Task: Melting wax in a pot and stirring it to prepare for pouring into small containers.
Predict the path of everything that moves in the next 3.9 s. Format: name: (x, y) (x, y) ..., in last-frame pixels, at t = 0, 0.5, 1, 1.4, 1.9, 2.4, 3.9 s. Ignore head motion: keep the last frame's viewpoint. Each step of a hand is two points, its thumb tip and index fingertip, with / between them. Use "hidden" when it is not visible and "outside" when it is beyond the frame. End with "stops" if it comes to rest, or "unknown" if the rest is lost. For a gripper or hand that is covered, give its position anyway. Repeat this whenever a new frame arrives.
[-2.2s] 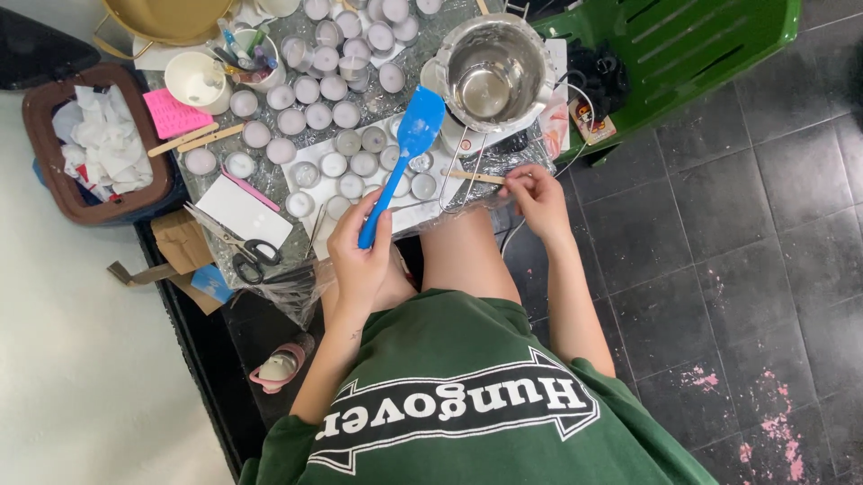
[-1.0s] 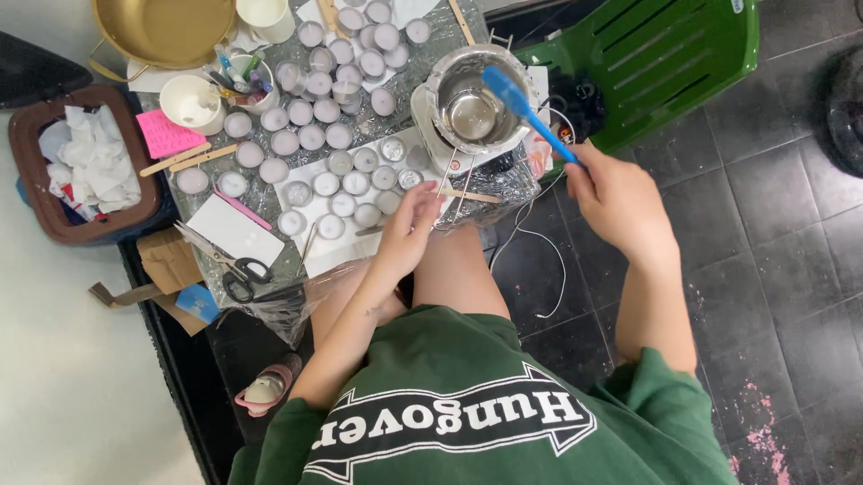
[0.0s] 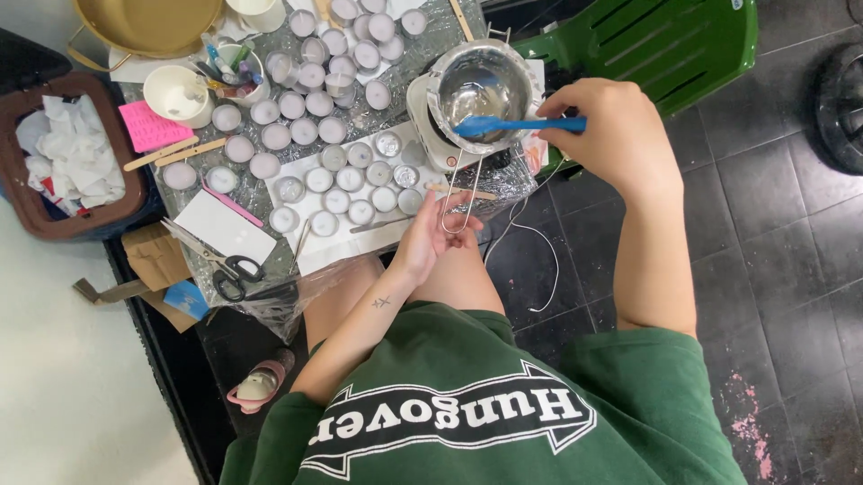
blue silicone spatula: (518, 125) (521, 129) (519, 130) (524, 126) (534, 121) (541, 114) (496, 82)
steel melting pot with wire handle: (481, 96) (479, 93) (479, 93) (479, 93) (479, 93) (479, 93) (463, 96)
left hand: (431, 193)/(472, 198) (507, 164)/(508, 166) (501, 157)/(511, 164) (498, 157)/(506, 165) (496, 158)/(504, 170) (496, 156)/(501, 170) (448, 165)/(464, 193)
right hand: (540, 136)/(545, 116) (540, 145)/(550, 123) (541, 148)/(550, 126) (547, 137)/(553, 119) (567, 127)/(570, 119) (577, 128)/(585, 117) (544, 98)/(532, 84)

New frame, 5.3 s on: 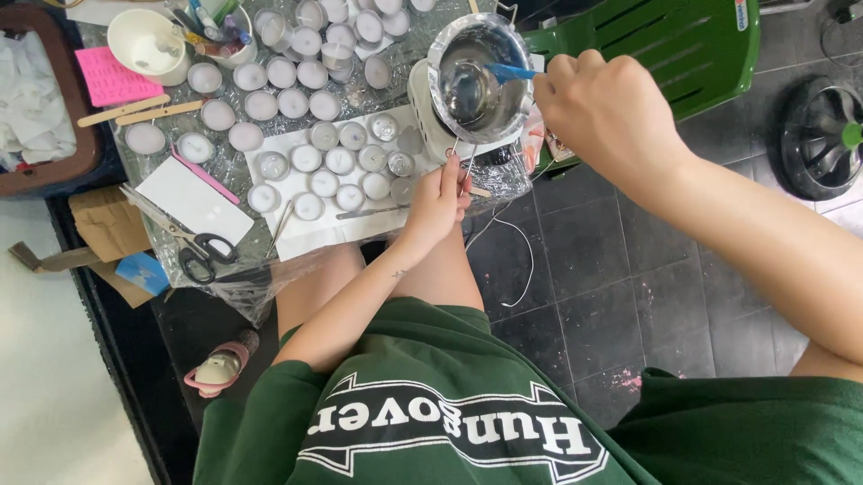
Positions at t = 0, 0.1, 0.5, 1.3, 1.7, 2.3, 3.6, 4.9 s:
blue silicone spatula: (515, 73) (513, 69) (526, 79) (512, 106) (514, 112) (480, 103) (524, 108) (530, 49)
steel melting pot with wire handle: (480, 78) (483, 79) (484, 79) (488, 78) (489, 78) (468, 63) (492, 69) (503, 80)
left hand: (454, 157)/(466, 193) (456, 159)/(467, 193) (456, 162)/(466, 192) (458, 159)/(466, 191) (451, 153)/(457, 190) (435, 139)/(438, 184) (437, 141)/(451, 182) (446, 140)/(447, 187)
right hand: (575, 102)/(572, 94) (566, 98)/(566, 90) (572, 115)/(574, 113) (556, 129)/(565, 130) (549, 104)/(540, 101) (499, 100)/(503, 98) (561, 119)/(554, 103) (567, 37)/(581, 38)

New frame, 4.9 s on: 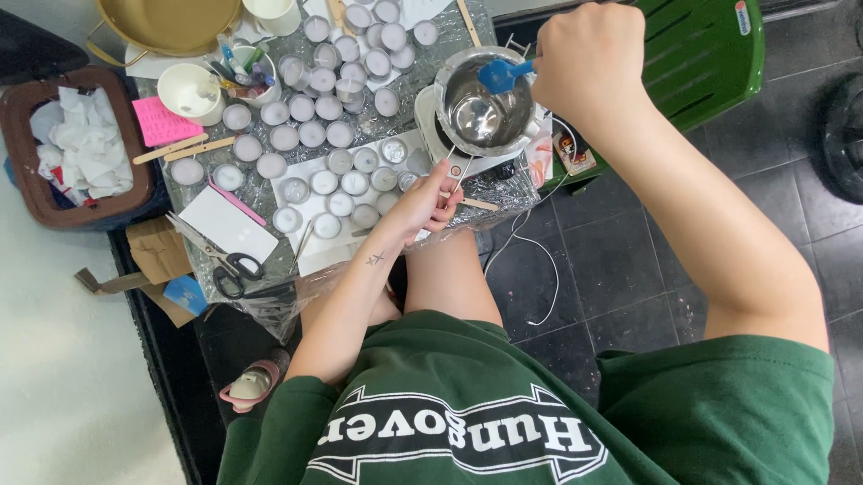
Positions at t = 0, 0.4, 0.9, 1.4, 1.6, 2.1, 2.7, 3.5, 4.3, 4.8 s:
blue silicone spatula: (515, 71) (501, 90) (483, 116) (515, 67) (500, 64) (508, 102) (505, 116) (531, 104) (531, 126) (524, 137)
steel melting pot with wire handle: (488, 101) (478, 101) (479, 98) (478, 94) (476, 92) (473, 91) (472, 90) (480, 95) (485, 92) (488, 89)
left hand: (443, 159)/(446, 203) (444, 157)/(443, 203) (441, 156)/(442, 203) (443, 160)/(445, 203) (448, 164)/(451, 206) (448, 164)/(454, 204) (447, 164)/(453, 207) (447, 161)/(455, 204) (441, 155)/(463, 179) (417, 158)/(434, 167)
right hand: (549, 59)/(562, 59) (515, 59)/(520, 57) (515, 112)/(520, 108) (571, 67)/(556, 56) (548, 71)/(547, 64) (556, 122)/(558, 121) (536, 103)/(546, 97) (559, 133)/(557, 110) (555, 163)/(552, 144) (538, 182)/(530, 157)

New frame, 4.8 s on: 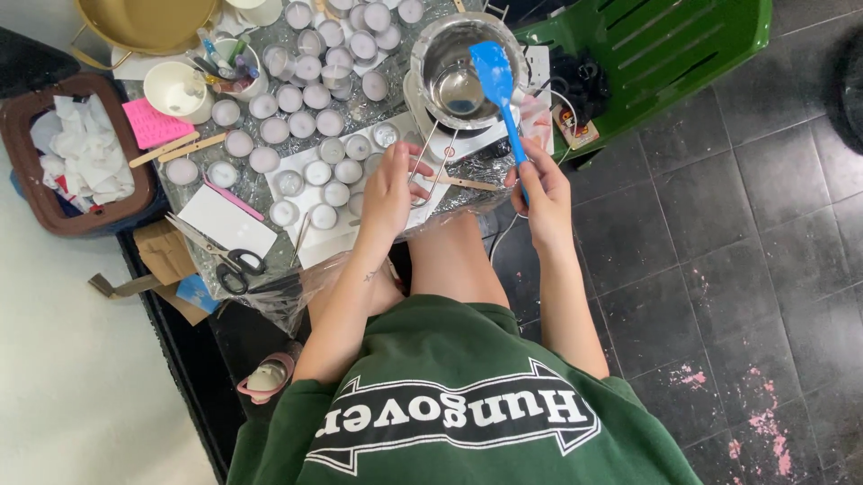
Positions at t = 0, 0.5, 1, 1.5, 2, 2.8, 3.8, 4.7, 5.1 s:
blue silicone spatula: (508, 119) (486, 116) (449, 140) (420, 117) (468, 105) (479, 97) (484, 102) (463, 91) (474, 103)
wooden craft stick: (462, 182) (464, 185) (465, 187) (505, 185) (507, 102) (504, 113) (507, 115) (509, 110) (500, 112)
left hand: (400, 147)/(419, 155) (463, 193)/(462, 183) (449, 182)/(452, 191) (418, 175)/(420, 180) (440, 168)/(432, 165) (449, 159)/(437, 149) (452, 162)/(442, 154) (434, 149)/(422, 142) (443, 164)/(432, 152)
right hand: (525, 164)/(516, 139) (502, 182)/(504, 169) (476, 197)/(480, 183) (519, 201)/(523, 200) (523, 124)/(528, 131) (525, 125)/(526, 136) (527, 124)/(525, 130) (532, 127)/(530, 132) (522, 123)/(522, 131)

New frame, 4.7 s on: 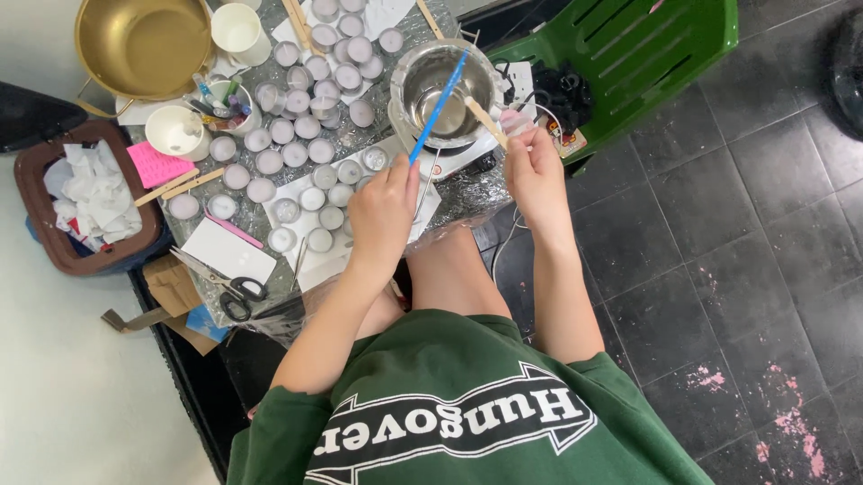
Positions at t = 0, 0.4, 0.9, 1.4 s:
wooden craft stick: (487, 123) (480, 126) (479, 128) (504, 117)
left hand: (416, 166)/(404, 160) (427, 180)/(416, 169) (429, 176)/(415, 164) (418, 167)/(408, 159)

